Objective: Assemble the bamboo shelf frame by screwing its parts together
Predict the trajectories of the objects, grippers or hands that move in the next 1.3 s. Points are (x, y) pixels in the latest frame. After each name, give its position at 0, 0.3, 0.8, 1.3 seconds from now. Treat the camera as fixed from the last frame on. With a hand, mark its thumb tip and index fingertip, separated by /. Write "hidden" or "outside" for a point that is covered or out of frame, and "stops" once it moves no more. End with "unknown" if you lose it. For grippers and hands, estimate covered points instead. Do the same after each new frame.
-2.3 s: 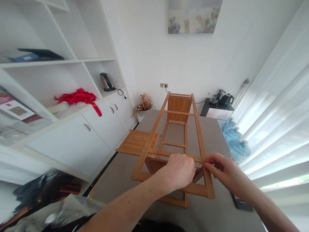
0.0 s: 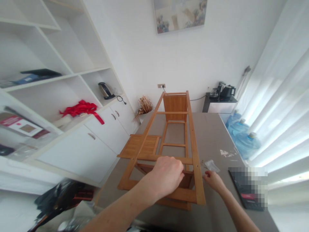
slatted bamboo shelf panel: (151, 171) (166, 179) (166, 174) (167, 163)
left hand: (183, 173)/(178, 176) (183, 174)/(181, 178) (136, 145)/(141, 151) (134, 144)/(140, 143)
right hand: (205, 176)/(204, 178) (196, 184)/(192, 182) (189, 182)/(191, 186) (188, 166)/(191, 168)

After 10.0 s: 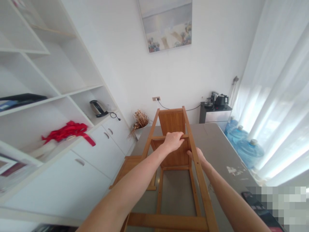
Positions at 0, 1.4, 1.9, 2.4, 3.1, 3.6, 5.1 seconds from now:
small metal screw: hidden (204, 142) (189, 132) (188, 133) stops
right hand: (188, 151)/(189, 154) (205, 143)/(204, 145) (191, 132)/(191, 135) (191, 133)/(191, 136) (189, 134)/(191, 136) (188, 134)/(190, 137) (186, 132)/(191, 137)

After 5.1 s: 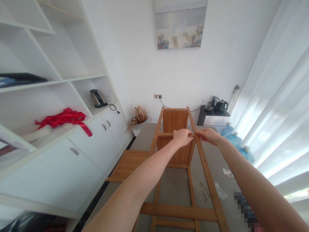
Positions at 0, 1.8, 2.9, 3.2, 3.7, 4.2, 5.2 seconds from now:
left hand: (193, 137)/(192, 136) (190, 137)/(191, 135) (151, 137)/(155, 134) (151, 137)/(155, 135) (152, 135)/(157, 136) stops
right hand: (195, 132)/(198, 137) (208, 166)/(207, 167) (153, 129)/(154, 131) (152, 130)/(154, 132) (152, 131)/(155, 133) (150, 132)/(152, 133) (152, 130)/(157, 134)

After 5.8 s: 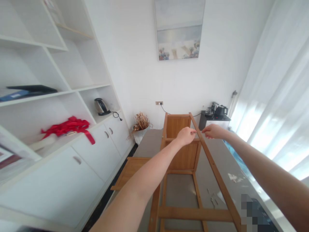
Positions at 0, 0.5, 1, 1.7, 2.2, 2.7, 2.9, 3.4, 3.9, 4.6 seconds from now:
left hand: (194, 134)/(197, 133) (202, 136)/(203, 136) (203, 130)/(202, 134) (200, 137)/(201, 135) (201, 137)/(201, 135) (201, 137)/(202, 135) (201, 137)/(201, 135) (201, 137)/(201, 135) (200, 137)/(201, 136) (204, 137)/(204, 137)

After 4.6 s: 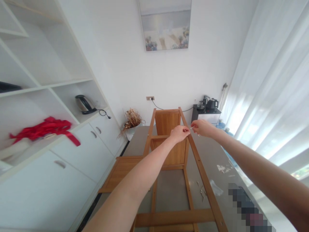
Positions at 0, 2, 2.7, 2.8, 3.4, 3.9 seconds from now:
left hand: (190, 133)/(190, 133) (185, 133)/(186, 135) (193, 138)/(186, 143) (190, 137)/(186, 142) (184, 129)/(181, 131) (186, 127)/(185, 129)

